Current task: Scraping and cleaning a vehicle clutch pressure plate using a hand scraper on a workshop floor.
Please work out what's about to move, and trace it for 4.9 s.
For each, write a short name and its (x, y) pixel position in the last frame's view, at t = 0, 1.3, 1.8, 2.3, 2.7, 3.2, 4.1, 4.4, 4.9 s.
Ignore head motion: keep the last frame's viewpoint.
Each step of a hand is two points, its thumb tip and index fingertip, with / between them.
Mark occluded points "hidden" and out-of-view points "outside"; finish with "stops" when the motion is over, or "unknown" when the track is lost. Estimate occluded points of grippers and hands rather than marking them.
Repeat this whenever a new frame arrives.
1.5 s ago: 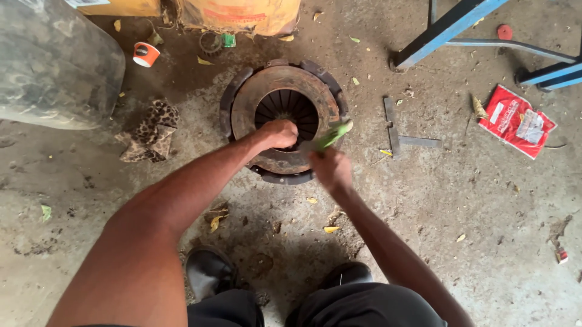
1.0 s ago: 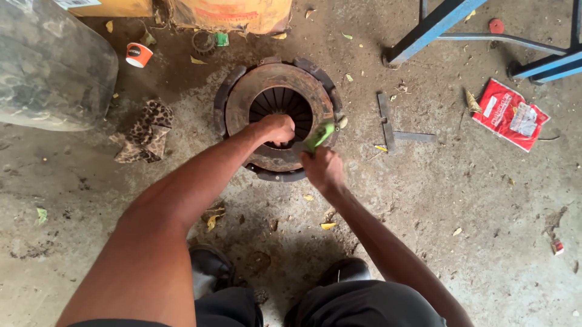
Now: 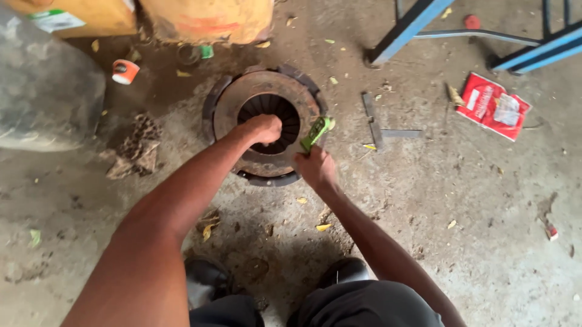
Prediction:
green-handled metal scraper: (307, 144) (306, 158) (298, 169) (314, 136) (329, 118) (319, 128) (311, 133) (314, 132) (320, 128)
left hand: (273, 134)/(273, 140) (288, 144)/(289, 144) (282, 130)/(286, 135) (283, 130)/(282, 135) (286, 128)/(288, 125) (281, 129)/(284, 129) (283, 124)/(290, 122) (282, 124)/(289, 123) (284, 127)/(283, 128)
right hand: (303, 154)/(306, 155) (307, 150)/(302, 147) (306, 158)/(294, 152) (313, 138)/(311, 131) (320, 127)/(322, 126) (315, 133)/(316, 136) (308, 139)/(309, 140) (310, 138)/(311, 139) (312, 135)/(315, 131)

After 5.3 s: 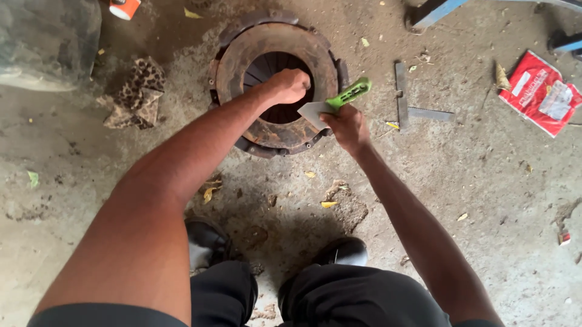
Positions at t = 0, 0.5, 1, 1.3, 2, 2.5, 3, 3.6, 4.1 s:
green-handled metal scraper: (333, 104) (341, 96) (333, 107) (332, 111) (338, 99) (332, 106) (319, 122) (319, 124) (339, 102)
rusty round clutch pressure plate: (277, 85) (282, 87) (282, 87) (284, 89) (278, 87) (277, 91) (276, 91) (279, 94) (276, 98)
left hand: (303, 88)/(306, 90) (300, 91)/(302, 93) (296, 91)/(299, 96) (298, 92)/(299, 95) (291, 94)/(296, 95) (290, 94)/(296, 94) (293, 92)/(298, 92) (264, 110)/(262, 107) (266, 121)/(274, 128)
right hand: (328, 109)/(327, 106) (330, 106)/(331, 102) (326, 113)/(328, 111) (323, 117)/(326, 119) (326, 108)/(328, 104) (327, 111)/(327, 110) (317, 124)/(317, 125) (311, 130)/(315, 130) (328, 109)/(329, 113)

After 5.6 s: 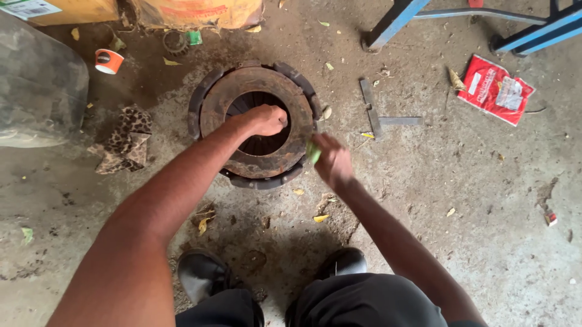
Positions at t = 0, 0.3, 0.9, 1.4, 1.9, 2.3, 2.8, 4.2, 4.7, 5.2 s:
green-handled metal scraper: (312, 149) (309, 165) (300, 156) (317, 135) (330, 127) (331, 128) (331, 128) (314, 153) (307, 148) (310, 146)
left hand: (278, 126)/(282, 126) (273, 129)/(270, 128) (279, 128)/(279, 132) (281, 128)/(279, 130) (280, 129)/(277, 132) (266, 127)/(261, 122) (272, 130)/(267, 117) (276, 132)/(278, 135) (278, 139)/(278, 145) (276, 142)/(278, 146)
right hand: (315, 143)/(311, 142) (309, 155)/(308, 154) (318, 141)/(305, 134) (318, 134)/(316, 133) (321, 136)/(322, 133) (321, 137)/(324, 138) (321, 137)/(326, 139) (313, 151)/(314, 156) (308, 149)/(307, 149) (309, 150)/(310, 150)

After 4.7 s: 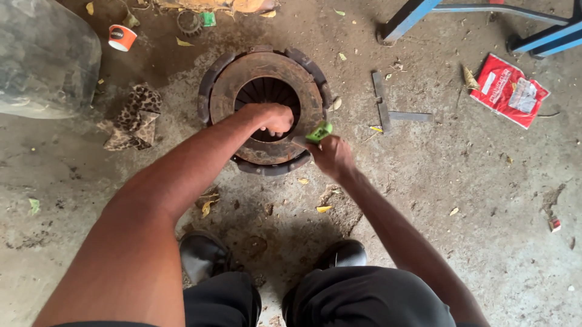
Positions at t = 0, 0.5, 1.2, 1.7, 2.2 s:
green-handled metal scraper: (312, 138) (315, 136) (306, 140) (294, 149) (358, 129)
left hand: (283, 128)/(283, 134) (281, 130)/(282, 135) (281, 127)/(289, 132) (262, 131)/(263, 130) (264, 151)/(260, 140)
right hand: (313, 139)/(312, 139) (314, 140)/(314, 140) (307, 146)/(309, 147) (292, 152)/(293, 153) (340, 131)/(337, 138)

